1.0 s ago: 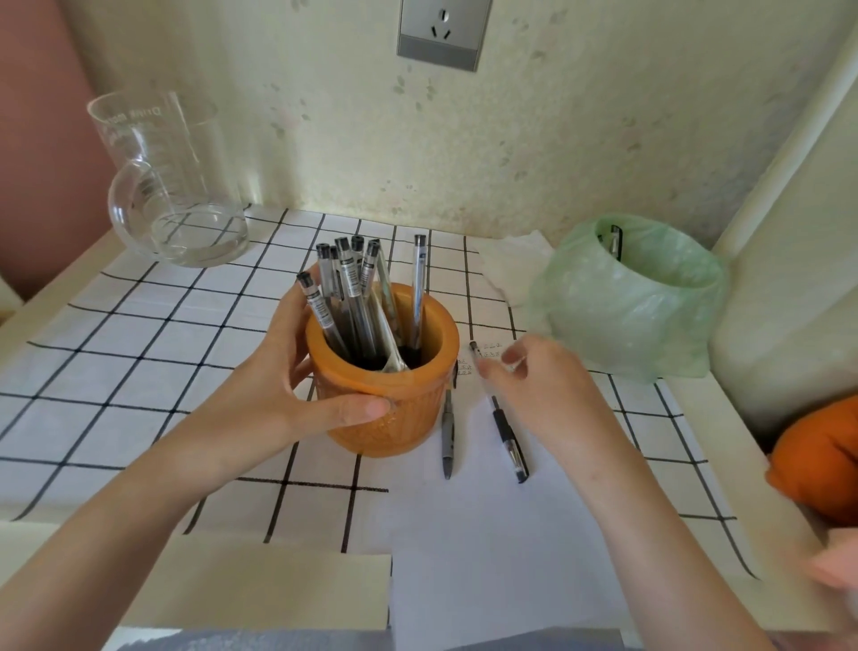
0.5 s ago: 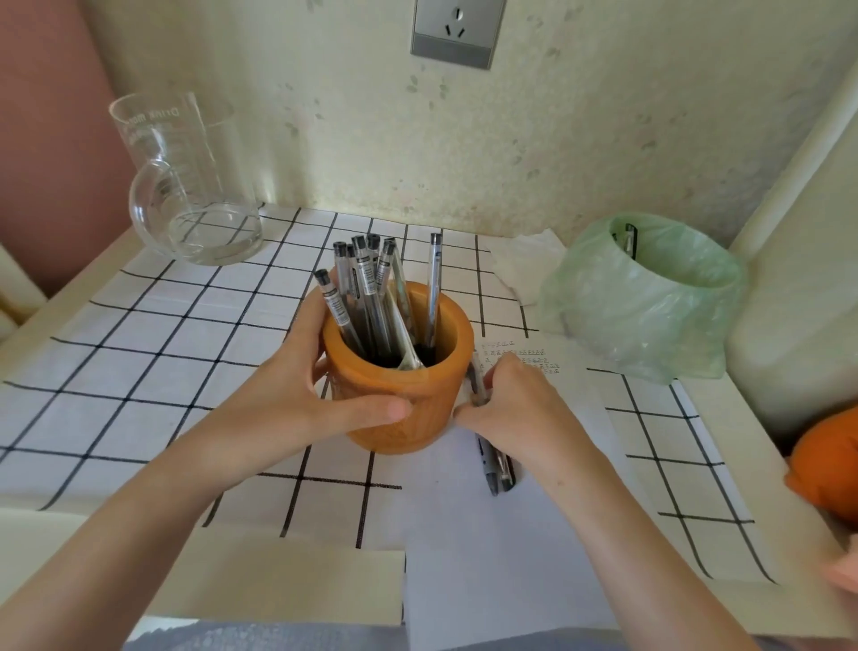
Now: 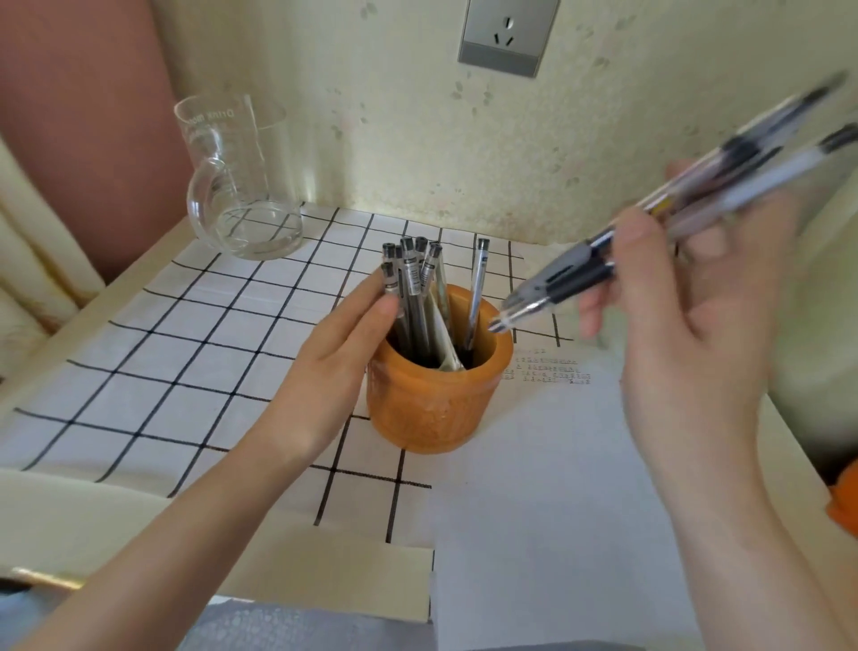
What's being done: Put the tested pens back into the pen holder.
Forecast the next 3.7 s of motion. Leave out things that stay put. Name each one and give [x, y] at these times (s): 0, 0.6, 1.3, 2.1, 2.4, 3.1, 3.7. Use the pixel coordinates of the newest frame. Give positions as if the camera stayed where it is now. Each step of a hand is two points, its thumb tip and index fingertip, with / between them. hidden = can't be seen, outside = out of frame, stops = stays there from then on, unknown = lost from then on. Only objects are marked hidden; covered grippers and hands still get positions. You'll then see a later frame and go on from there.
orange pen holder: [436, 378] [436, 378] [436, 378] [439, 381] [462, 360] [520, 297] [507, 285]
pair of black-grip pens: [677, 212] [393, 277] hidden hidden hidden hidden hidden
left hand: [378, 289]/[407, 269] [376, 293]/[381, 243] [416, 278]/[411, 192] [444, 275]/[421, 277] [496, 281]/[452, 229] [494, 482]/[479, 374] [491, 486]/[478, 373]
right hand: [624, 219]/[672, 191] [423, 297]/[483, 180] [472, 309]/[466, 235] [406, 425]/[473, 270] [411, 394]/[506, 266] [492, 308]/[573, 223] [487, 299]/[572, 221]

